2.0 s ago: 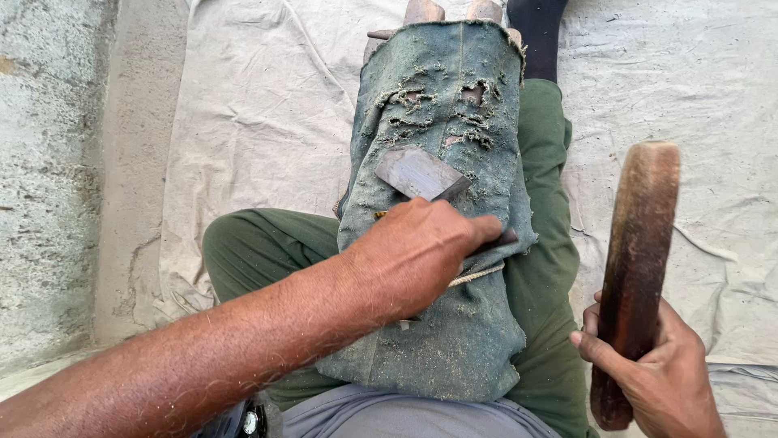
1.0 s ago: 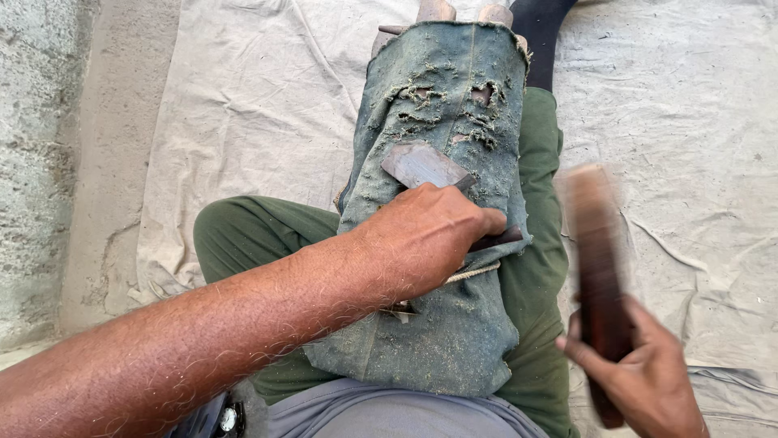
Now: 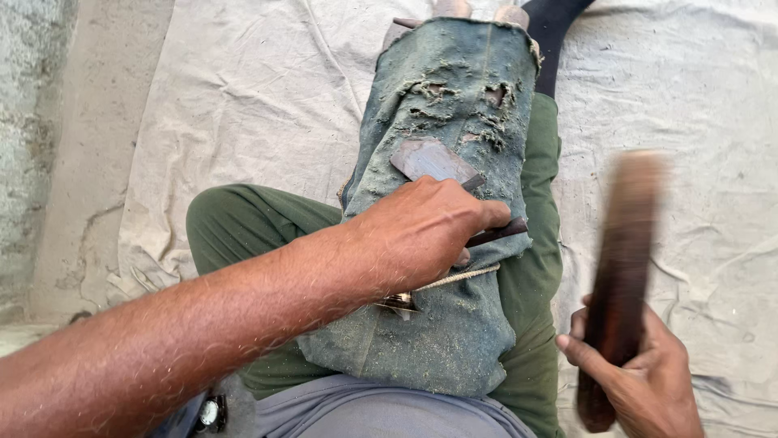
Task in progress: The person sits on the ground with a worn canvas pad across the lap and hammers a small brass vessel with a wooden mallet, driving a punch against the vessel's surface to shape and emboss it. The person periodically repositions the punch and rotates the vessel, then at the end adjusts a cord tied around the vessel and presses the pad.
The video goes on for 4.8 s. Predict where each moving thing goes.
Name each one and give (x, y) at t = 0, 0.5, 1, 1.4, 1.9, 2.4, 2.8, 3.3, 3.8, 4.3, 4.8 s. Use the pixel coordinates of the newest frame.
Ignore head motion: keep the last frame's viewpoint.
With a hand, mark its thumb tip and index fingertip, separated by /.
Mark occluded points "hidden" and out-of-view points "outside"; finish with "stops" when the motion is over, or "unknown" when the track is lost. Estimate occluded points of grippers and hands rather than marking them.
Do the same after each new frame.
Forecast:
wooden mallet: (620, 290) (639, 282) (653, 278) (681, 273) (705, 259) (707, 246) (634, 255) (740, 232) (630, 263) (736, 295) (671, 245)
dark metal punch: (497, 232) (495, 234) (490, 232) (490, 234) (484, 230) (480, 226) (475, 224) (465, 226) (466, 226) (464, 223) (448, 210)
left hand: (462, 252)/(508, 219) (466, 235)/(512, 218) (457, 244)/(504, 220) (459, 258)/(503, 218) (457, 260)/(503, 211) (454, 256)/(495, 204) (446, 255)/(485, 204) (440, 259)/(480, 203) (445, 258)/(477, 203) (443, 255)/(476, 199) (439, 253)/(465, 192)
right hand: (569, 345)/(590, 311) (600, 337)/(618, 302) (597, 332)/(619, 297) (600, 343)/(631, 310) (611, 322)/(649, 282) (610, 314)/(650, 272) (620, 346)/(644, 305) (651, 316)/(685, 273) (635, 355)/(657, 299) (658, 294)/(723, 254) (645, 325)/(708, 264)

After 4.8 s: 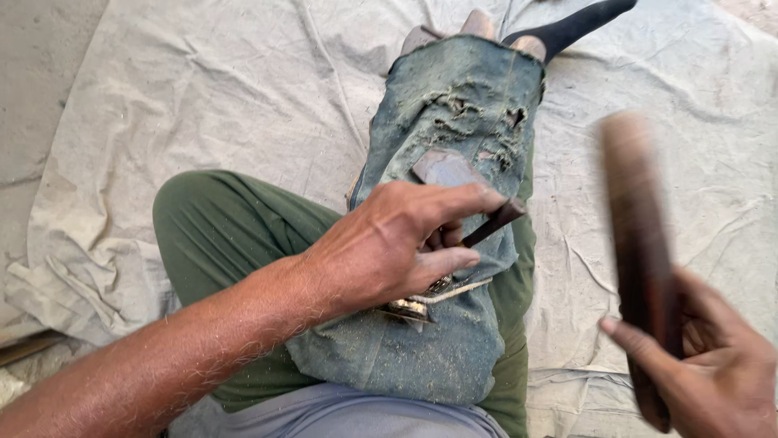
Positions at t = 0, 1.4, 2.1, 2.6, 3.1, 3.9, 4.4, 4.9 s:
wooden mallet: (642, 268) (602, 293) (601, 317) (623, 320) (668, 325) (630, 295) (585, 253) (632, 241)
dark metal punch: (491, 225) (494, 243) (509, 248) (510, 232) (501, 247) (475, 219) (485, 236) (479, 231)
left hand: (477, 267)/(511, 210) (474, 270)/(515, 227) (480, 277)/(519, 236) (488, 267)/(525, 219) (472, 277)/(514, 232) (458, 258)/(481, 203) (466, 269)/(498, 217) (463, 270)/(496, 217)
right hand: (619, 336)/(668, 285) (615, 338)/(648, 279) (552, 362)/(581, 328) (565, 354)/(586, 334) (599, 331)/(653, 293) (570, 321)/(595, 297) (608, 306)/(613, 272) (608, 316)/(604, 281)

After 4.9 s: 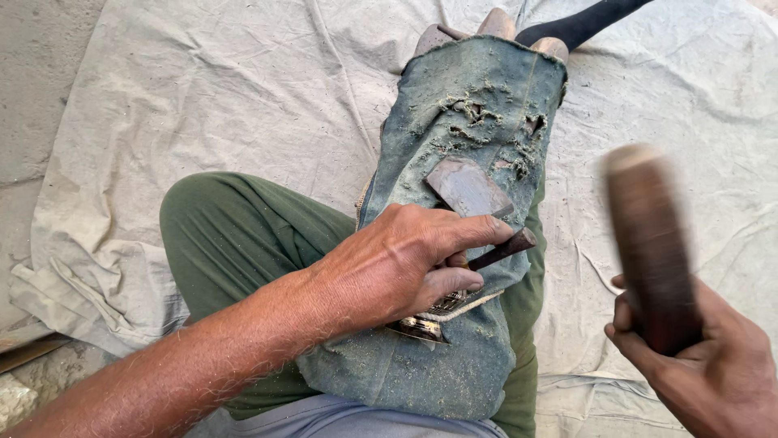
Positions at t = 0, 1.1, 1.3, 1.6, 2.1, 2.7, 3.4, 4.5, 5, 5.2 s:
wooden mallet: (653, 255) (670, 231) (647, 234) (754, 295) (760, 261) (774, 282) (693, 187) outside (720, 159) outside
dark metal punch: (500, 252) (491, 246) (487, 245) (489, 240) (486, 238) (478, 238) (472, 238) (461, 235) stops
left hand: (482, 292)/(518, 238) (469, 285)/(499, 229) (468, 284)/(495, 229) (472, 281)/(504, 223) (467, 281)/(496, 217) (462, 278)/(488, 213) (458, 279)/(486, 217) (449, 275)/(473, 209) (446, 271)/(461, 213) (447, 274)/(464, 212)
right hand: (625, 332)/(621, 294) (663, 312)/(671, 266) (648, 315)/(640, 261) (661, 299)/(702, 240) (664, 301)/(696, 243) (676, 290)/(714, 250) (672, 300)/(680, 249) (689, 270)/(730, 211) (673, 277)/(667, 232) (685, 258)/(725, 197)

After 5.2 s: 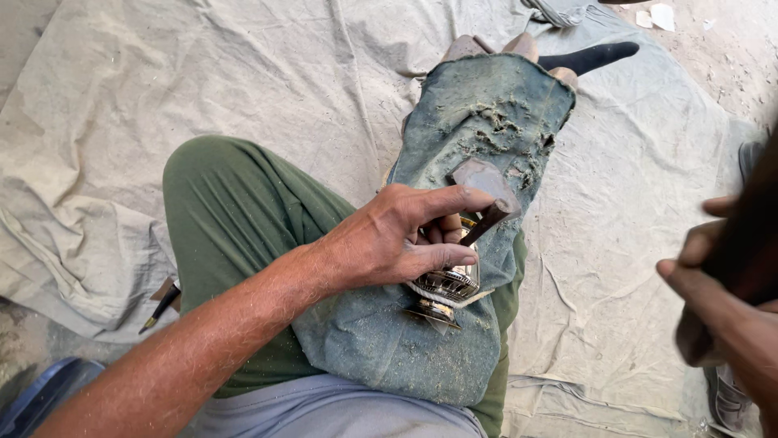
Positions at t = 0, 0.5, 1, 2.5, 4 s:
wooden mallet: (742, 249) (608, 238) (742, 236) (522, 316) (522, 316)
dark metal punch: (483, 224) (477, 225) (474, 225) (377, 206) hidden
left hand: (468, 263)/(491, 207) (467, 261)/(485, 209) (461, 262)/(490, 210) (378, 242)/(390, 207) (370, 371)/(381, 270)
right hand: (658, 270)/(694, 222) (644, 285)/(650, 242) (667, 271)/(706, 232) (486, 295)/(500, 266) (427, 392)/(474, 315)

